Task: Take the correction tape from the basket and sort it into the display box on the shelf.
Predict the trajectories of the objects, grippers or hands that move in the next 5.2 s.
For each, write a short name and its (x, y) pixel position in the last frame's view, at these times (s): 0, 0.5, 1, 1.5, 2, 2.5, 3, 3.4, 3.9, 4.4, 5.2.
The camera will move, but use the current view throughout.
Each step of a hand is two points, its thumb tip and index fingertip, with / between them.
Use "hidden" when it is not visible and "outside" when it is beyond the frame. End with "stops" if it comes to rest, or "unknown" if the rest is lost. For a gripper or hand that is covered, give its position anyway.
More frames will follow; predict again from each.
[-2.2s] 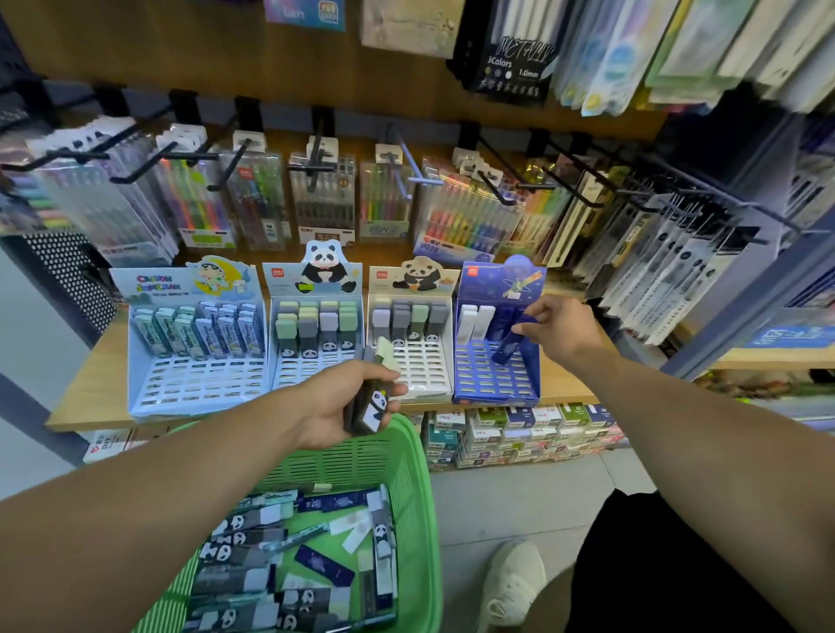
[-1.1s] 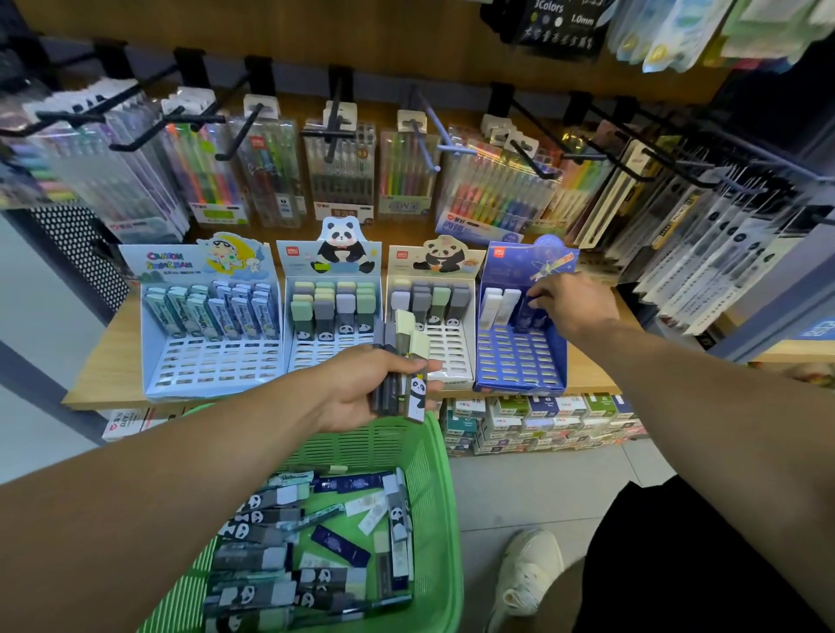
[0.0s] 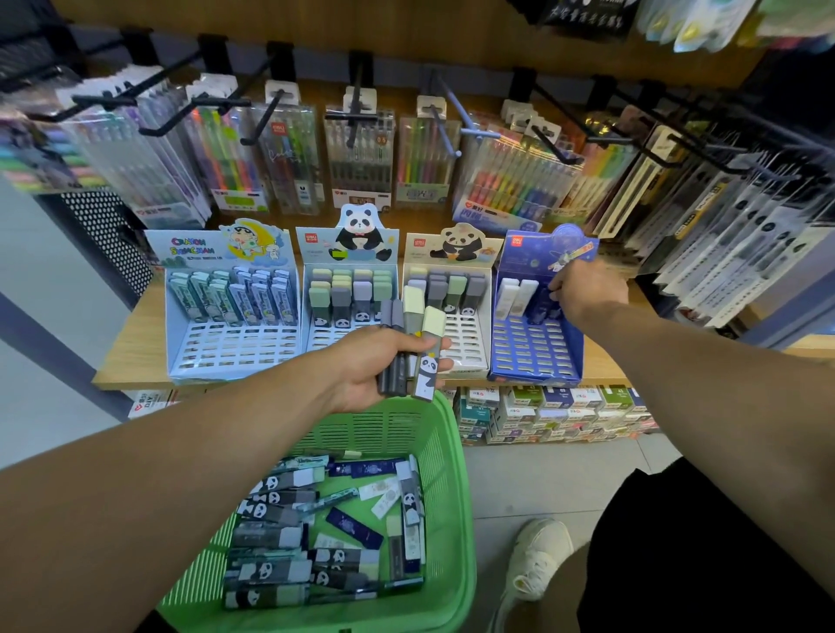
yellow-tipped panda pack: (428, 355) (421, 342) (456, 294) (454, 297) (452, 300) (453, 296) stops
yellow-tipped panda pack: (412, 330) (397, 326) (369, 336) (369, 327) (375, 327) (385, 327) (448, 301) (478, 299) (473, 299) hidden hidden
grey panda pack: (398, 352) (383, 351) (355, 357) (352, 348) (358, 349) (363, 348) (365, 358) (382, 355) (380, 346) (362, 345) (431, 299)
grey-lilac panda pack: (385, 352) (371, 351) (343, 357) (337, 347) (342, 349) (348, 345) (355, 358) (361, 352) (357, 344) (346, 344) (338, 350)
left hand: (433, 346)/(442, 349) (425, 333)/(419, 339) (368, 328)/(381, 328) (370, 333)/(381, 333) (376, 334)/(389, 337) (386, 336)/(393, 333) (378, 334)/(386, 333) (382, 339)/(392, 339) (381, 332)/(393, 335) (364, 316)/(386, 330) (336, 326)/(355, 334)
right hand: (569, 290)/(561, 297) (412, 318)/(421, 334) (456, 283)/(457, 280) (462, 285)/(459, 280) (463, 287)/(454, 287) (455, 275)/(451, 279) (460, 275)/(462, 271) (485, 290)/(490, 285) (490, 283)/(479, 284) (434, 285)/(432, 280) (441, 271)/(446, 271)

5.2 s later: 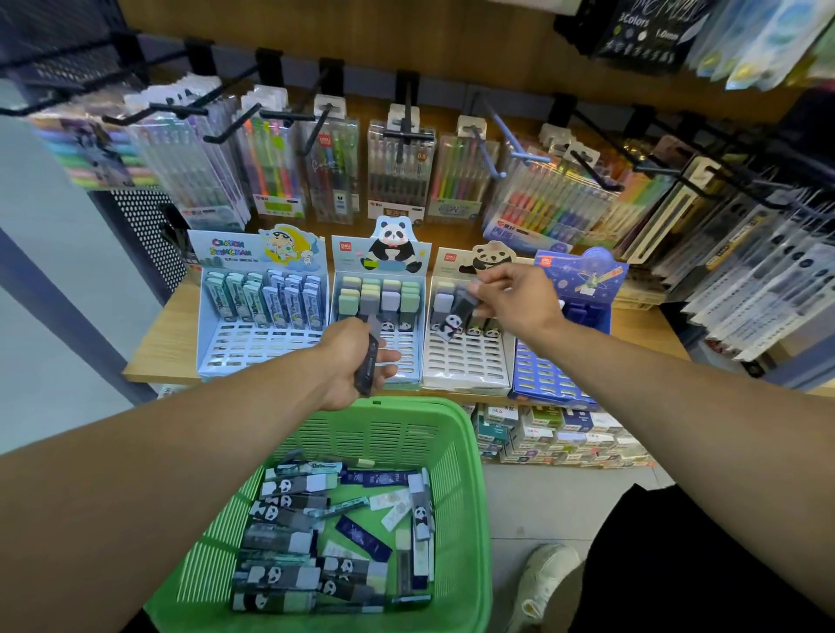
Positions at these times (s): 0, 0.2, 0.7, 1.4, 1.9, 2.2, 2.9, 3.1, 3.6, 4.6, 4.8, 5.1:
grey panda pack: (459, 313) (460, 309) (448, 313) (440, 311) (441, 312) hidden hidden hidden hidden (440, 315) stops
grey-lilac panda pack: (367, 358) (373, 355) (354, 349) (367, 340) (370, 340) (377, 340) (392, 313) stops
left hand: (366, 334)/(384, 343) (385, 332)/(391, 340) (355, 340)/(358, 339) (366, 337)/(362, 319) (370, 339)/(366, 320) (376, 336)/(378, 320) (357, 408)/(353, 354) (356, 408)/(353, 356) (350, 413)/(355, 362) (287, 585)/(284, 553) (285, 582)/(284, 542) (288, 590)/(279, 537)
right hand: (471, 286)/(477, 286) (466, 300)/(472, 295) (449, 307)/(452, 309) (469, 304)/(452, 310) (467, 311)/(453, 313) (385, 301)/(389, 291) (397, 303)/(399, 299) (392, 300)/(390, 300) (405, 302)/(394, 310) (329, 491)/(315, 477) (302, 505)/(291, 457) (284, 515)/(291, 458)

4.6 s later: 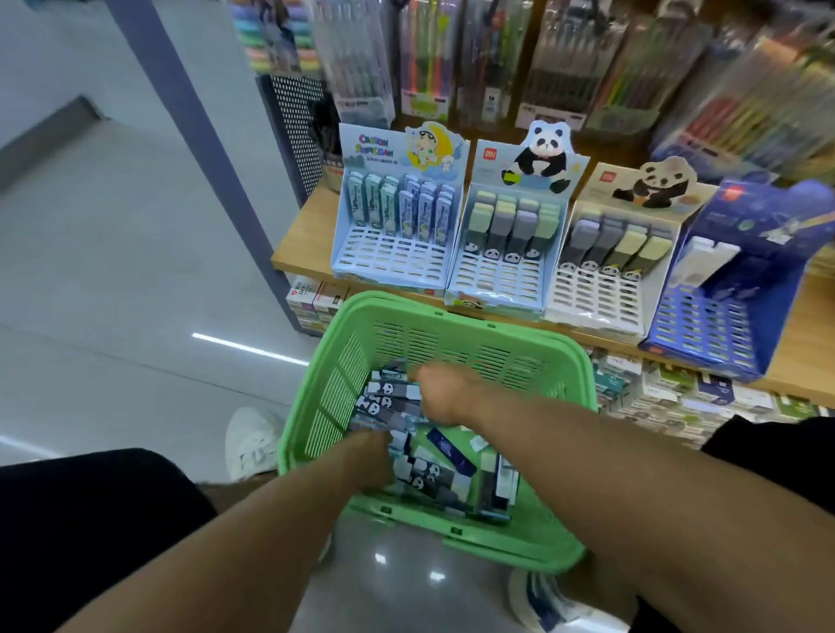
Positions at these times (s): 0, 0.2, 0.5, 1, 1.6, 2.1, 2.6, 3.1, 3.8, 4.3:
lavender panda pack: hidden hidden hidden hidden hidden (442, 313) (539, 297) (591, 248) (552, 233) (541, 238)
green-tipped panda pack: hidden hidden hidden hidden hidden hidden (514, 321) (476, 259) (484, 260) (493, 263)
dark grey panda pack: hidden hidden hidden hidden hidden (411, 300) (502, 249) (493, 193) (474, 206) (479, 207)
left hand: (389, 468)/(386, 443) (384, 466)/(383, 435) (384, 474)/(378, 431) (388, 474)/(379, 440) (383, 434)/(377, 443) (430, 293)/(475, 329) (534, 255)/(555, 292) (521, 214)/(491, 236) (503, 219)/(504, 235) (511, 218)/(508, 237)
right hand: (433, 398)/(419, 384) (403, 408)/(396, 365) (384, 414)/(393, 368) (396, 426)/(395, 385) (394, 406)/(406, 382) (420, 313)/(436, 359) (508, 294)/(495, 321) (590, 248)/(598, 254) (569, 231)/(558, 239) (561, 220)/(551, 220)

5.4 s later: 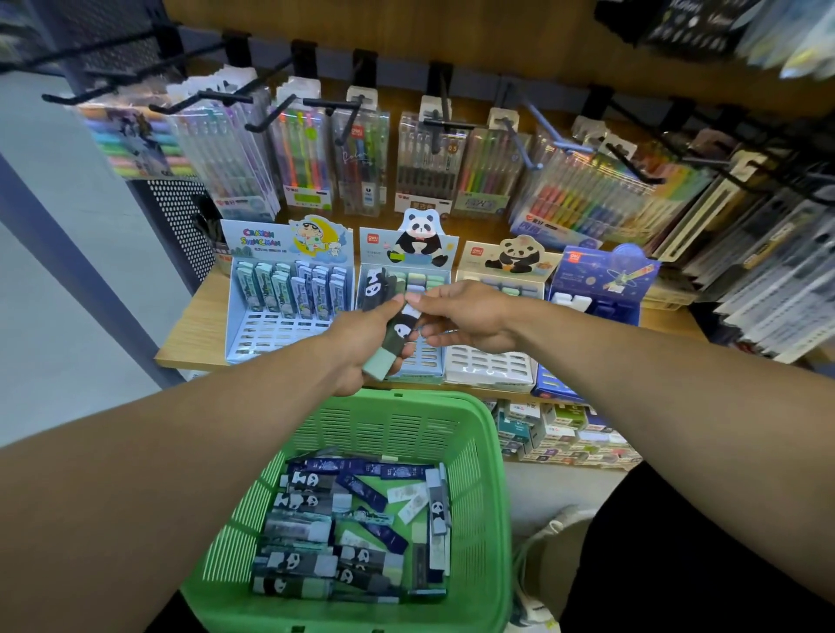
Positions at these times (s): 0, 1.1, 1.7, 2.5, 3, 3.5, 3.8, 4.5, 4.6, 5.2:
green-tipped panda pack: (393, 343) (518, 347) (489, 312) (485, 314) hidden hidden hidden hidden hidden (486, 315)
dark grey panda pack: (374, 291) (429, 338) (435, 328) (444, 334) (440, 357) (466, 331) (491, 310) (477, 346) (489, 334) (509, 312)
green-tipped panda pack: hidden hidden hidden hidden hidden (417, 353) (403, 344) (401, 347) (403, 347) (413, 353)
slim teal cartoon pack: hidden (424, 391) (425, 375) (425, 372) (415, 399) (407, 388) (400, 383) (397, 384) (399, 385) (413, 388)
left hand: (405, 297)/(412, 326) (452, 359)/(446, 378) (450, 338)/(449, 341) (436, 324)/(450, 337) (464, 351)/(456, 368) (441, 319)/(443, 353) (423, 317)/(433, 341) (423, 323)/(430, 340) (423, 329)/(430, 344) (441, 348)/(439, 351)
right hand: (406, 299)/(406, 312) (521, 345)/(499, 318) (508, 303)/(501, 295) (500, 295)/(489, 296) (440, 323)/(440, 326) (476, 315)/(481, 315) (504, 308)/(486, 303) (480, 352)/(468, 326) (490, 343)/(481, 300) (512, 299)/(514, 296)

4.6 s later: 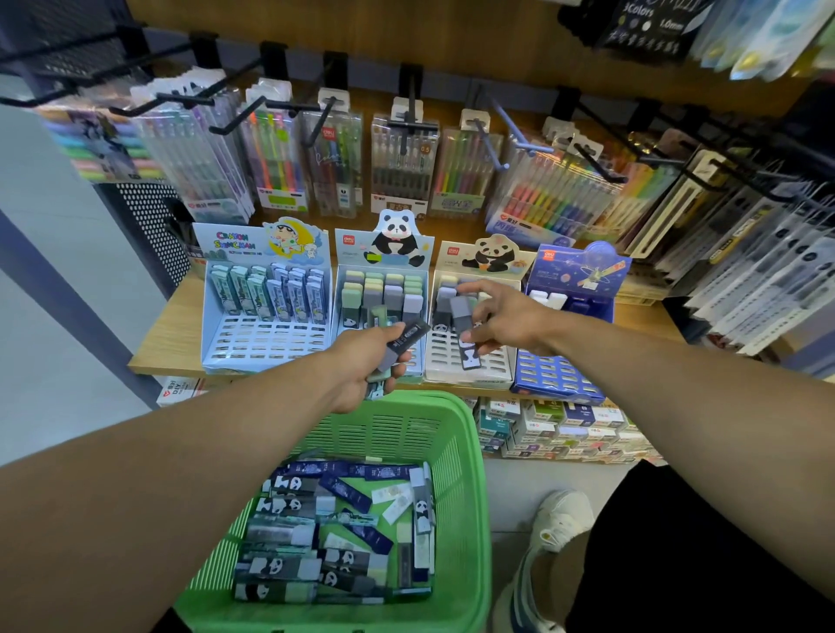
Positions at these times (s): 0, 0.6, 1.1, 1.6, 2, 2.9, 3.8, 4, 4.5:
dark grey panda pack: (466, 333) (485, 311) (484, 311) hidden hidden (483, 310) stops
dark grey panda pack: (404, 342) (412, 359) (417, 360) (406, 346) (404, 349) (502, 318) hidden hidden hidden
green-tipped panda pack: (380, 347) (389, 353) (391, 352) (375, 342) (378, 355) (404, 361) (416, 349) (405, 352) (436, 314)
slim teal cartoon pack: (376, 385) (390, 388) (397, 381) (390, 369) (383, 379) (394, 345) (395, 348) (384, 354) (383, 369)
left hand: (399, 329)/(406, 344) (417, 348)/(415, 351) (416, 351)/(414, 353) (398, 335)/(398, 336) (398, 339)/(408, 345) (400, 339)/(416, 347) (408, 340)/(411, 334) (393, 336)/(398, 334) (382, 350)/(382, 343)
right hand: (467, 342)/(458, 299) (488, 298)/(490, 294) (504, 301)/(488, 296) (443, 335)/(415, 327) (409, 349)/(397, 338) (511, 311)/(507, 308) (447, 338)/(423, 311) (418, 361)/(395, 342) (439, 299)/(441, 281)

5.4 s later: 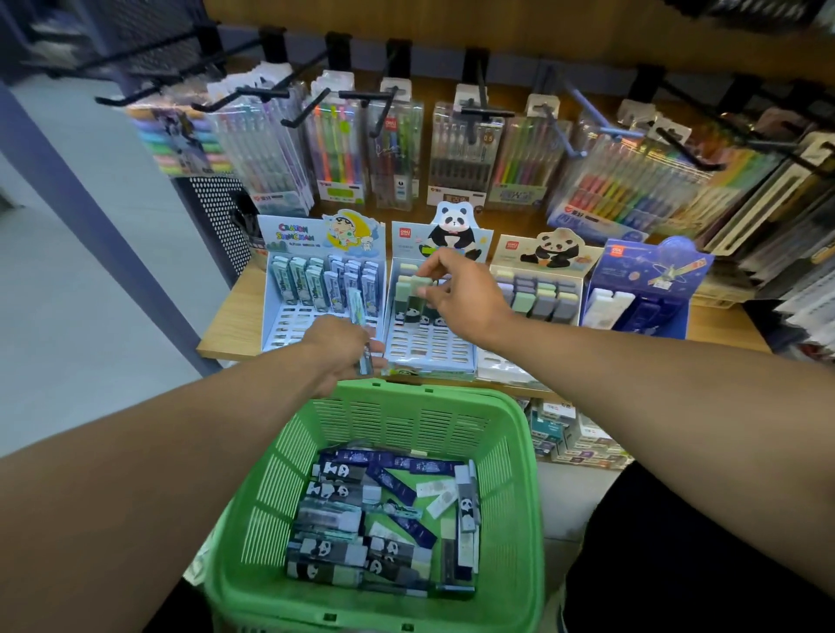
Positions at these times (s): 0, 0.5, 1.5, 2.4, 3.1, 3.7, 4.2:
green-tipped panda pack: (416, 300) (404, 301) (399, 305) (402, 284) stops
slim teal cartoon pack: (360, 332) (348, 327) (355, 336) (299, 278) stops
left hand: (368, 334)/(369, 334) (357, 334)/(336, 316) (370, 342)/(348, 324) (331, 393)/(314, 335) (328, 391)/(314, 335) (321, 389)/(311, 337) (321, 389)/(310, 337)
right hand: (422, 287)/(423, 277) (407, 294)/(411, 289) (388, 282)/(391, 290) (301, 263)/(302, 256) (298, 274)/(300, 270) (288, 270)/(293, 267) (305, 260)/(303, 268)

